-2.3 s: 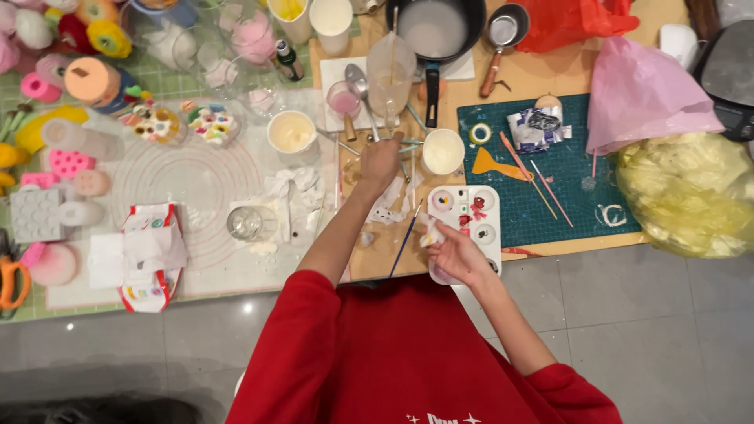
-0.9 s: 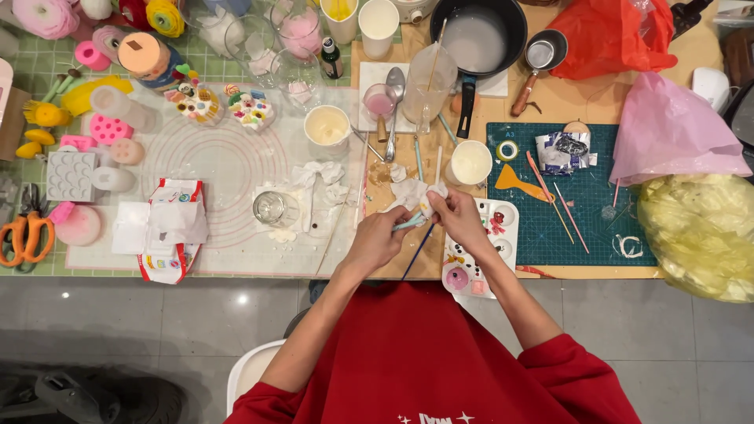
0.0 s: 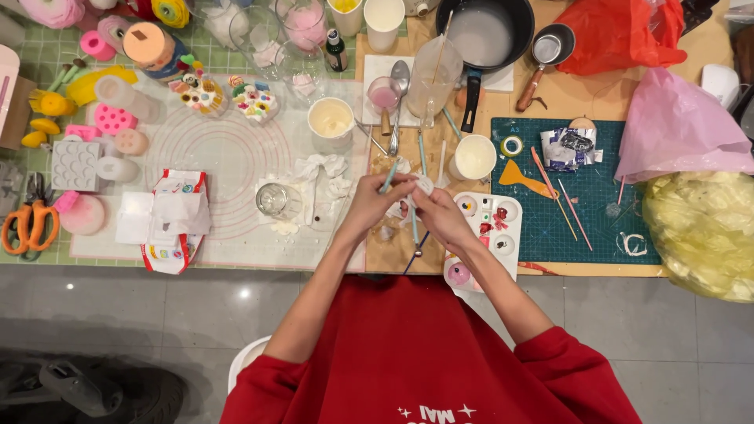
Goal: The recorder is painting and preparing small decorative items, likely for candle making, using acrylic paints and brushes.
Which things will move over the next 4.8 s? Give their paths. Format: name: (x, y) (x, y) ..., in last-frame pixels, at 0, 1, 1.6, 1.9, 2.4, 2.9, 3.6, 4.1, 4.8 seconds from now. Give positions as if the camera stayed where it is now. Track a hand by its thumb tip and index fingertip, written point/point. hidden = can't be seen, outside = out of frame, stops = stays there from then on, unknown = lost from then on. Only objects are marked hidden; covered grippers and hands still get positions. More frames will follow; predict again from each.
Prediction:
teal ball-tipped sculpting tools: (398, 194) (386, 183) (340, 164) (371, 175) (385, 189) (375, 186) (386, 187) (394, 156) (423, 160)
crumpled white wipe: (417, 186) (415, 216) (425, 214) (418, 198) (425, 218) (408, 215) (415, 219) (461, 224) (465, 225)
left hand: (412, 186)/(415, 182) (395, 170)/(394, 173) (323, 147)/(342, 161) (364, 162)/(375, 171) (384, 176)/(390, 188) (365, 170)/(378, 183) (381, 174)/(399, 182) (416, 158)/(404, 165) (428, 165)/(423, 160)
right hand: (418, 188)/(404, 193) (416, 215)/(414, 236) (428, 213)/(414, 208) (432, 185)/(405, 177) (415, 203)/(415, 218) (417, 196)/(396, 201) (413, 212)/(398, 215) (455, 219)/(442, 223) (465, 226)/(462, 214)

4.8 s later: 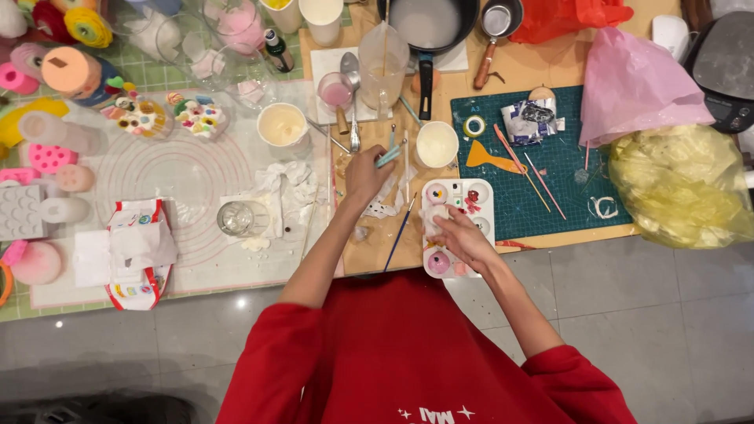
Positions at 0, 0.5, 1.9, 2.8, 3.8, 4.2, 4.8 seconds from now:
teal ball-tipped sculpting tools: (386, 157) (379, 188) (351, 163) (351, 176) (344, 185) (325, 183) (373, 152)
crumpled white wipe: (437, 217) (404, 159) (383, 195) (377, 205) (397, 204) (399, 205) (411, 202)
left hand: (391, 162)/(387, 157) (389, 199)/(391, 197) (361, 152)/(363, 157) (356, 162)/(362, 177) (342, 172)/(356, 182) (312, 173)/(329, 179) (385, 147)/(386, 165)
right hand: (437, 219)/(434, 206) (407, 159)/(395, 150) (378, 197)/(374, 217) (379, 201)/(368, 196) (404, 195)/(390, 194) (402, 197)/(382, 193) (406, 204)/(406, 198)

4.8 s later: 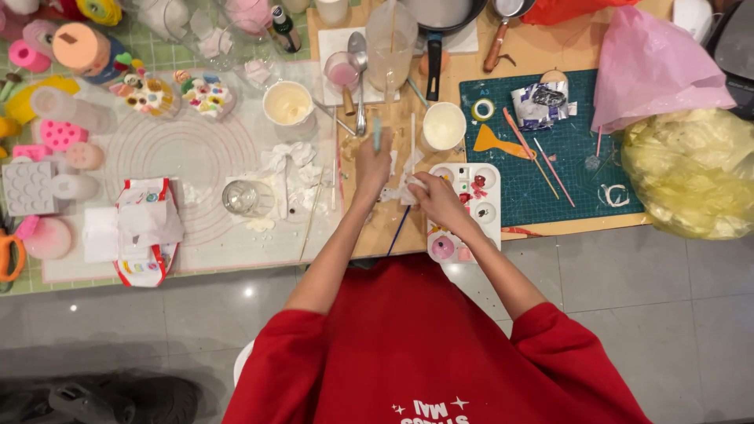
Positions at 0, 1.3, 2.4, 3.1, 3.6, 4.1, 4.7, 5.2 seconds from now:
teal ball-tipped sculpting tools: (377, 137) (416, 111) (378, 183) (374, 182) (333, 159) (340, 161) (340, 166) (344, 168)
crumpled white wipe: (413, 186) (436, 183) (412, 161) (394, 161) (395, 161) (377, 188) (382, 168) (388, 184)
left hand: (388, 131)/(390, 150) (420, 119)/(409, 116) (378, 193)/(376, 188) (371, 193)/(375, 183) (355, 159)/(356, 166) (362, 164)/(357, 164) (362, 160)/(361, 160) (364, 164)/(365, 163)
right hand: (409, 188)/(409, 183) (439, 182)/(429, 173) (407, 158)/(401, 151) (403, 157)/(390, 147) (410, 149)/(394, 146) (375, 176)/(365, 180) (388, 166)/(375, 157) (394, 171)/(389, 175)

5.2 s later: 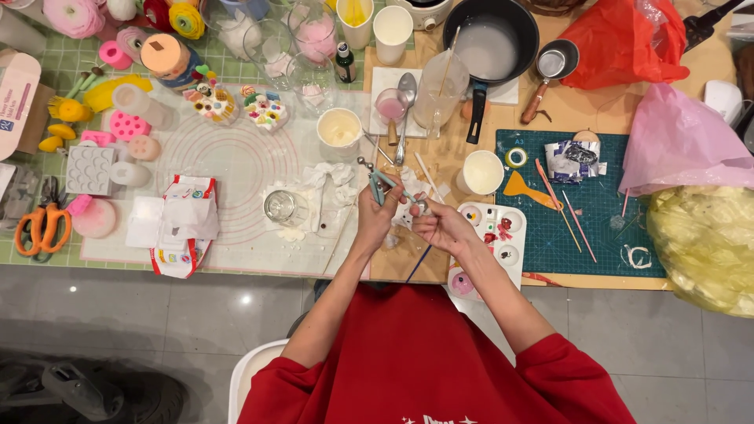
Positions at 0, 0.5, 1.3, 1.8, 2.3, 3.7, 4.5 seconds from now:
teal ball-tipped sculpting tools: (382, 187) (379, 188) (400, 216) (378, 193) (375, 200) (235, 205) outside
crumpled white wipe: (418, 208) (432, 193) (429, 197) (425, 190) (431, 192) (429, 177) (338, 167)
left hand: (401, 186)/(401, 186) (394, 184)/(402, 186) (404, 217)/(421, 205) (389, 184)/(400, 186) (382, 183)/(391, 188) (218, 183)/(236, 192) outside
right hand: (425, 197)/(420, 200) (451, 176)/(423, 172) (436, 184)/(426, 182) (437, 184)/(427, 172) (438, 182)/(421, 170) (429, 164)/(422, 169) (335, 153)/(334, 162)

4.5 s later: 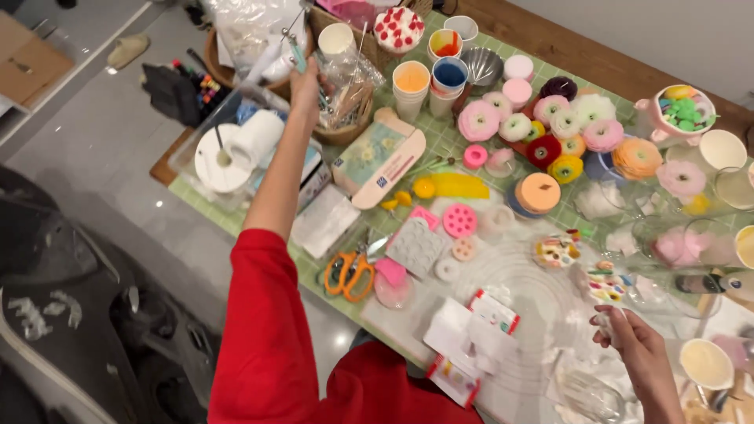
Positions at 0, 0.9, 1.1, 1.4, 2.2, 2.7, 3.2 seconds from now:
crumpled white wipe: (604, 322) (572, 322) (585, 322) (610, 358) outside outside outside
left hand: (311, 57)/(317, 66) (396, 68)/(396, 58) (450, 101)/(451, 98) (573, 274)/(575, 271) (643, 378)/(638, 374) (645, 376)/(637, 372) outside/(734, 415)
right hand: (618, 313)/(597, 312) (588, 313)/(570, 304) (592, 324)/(587, 310) (611, 356)/(612, 340) outside outside outside

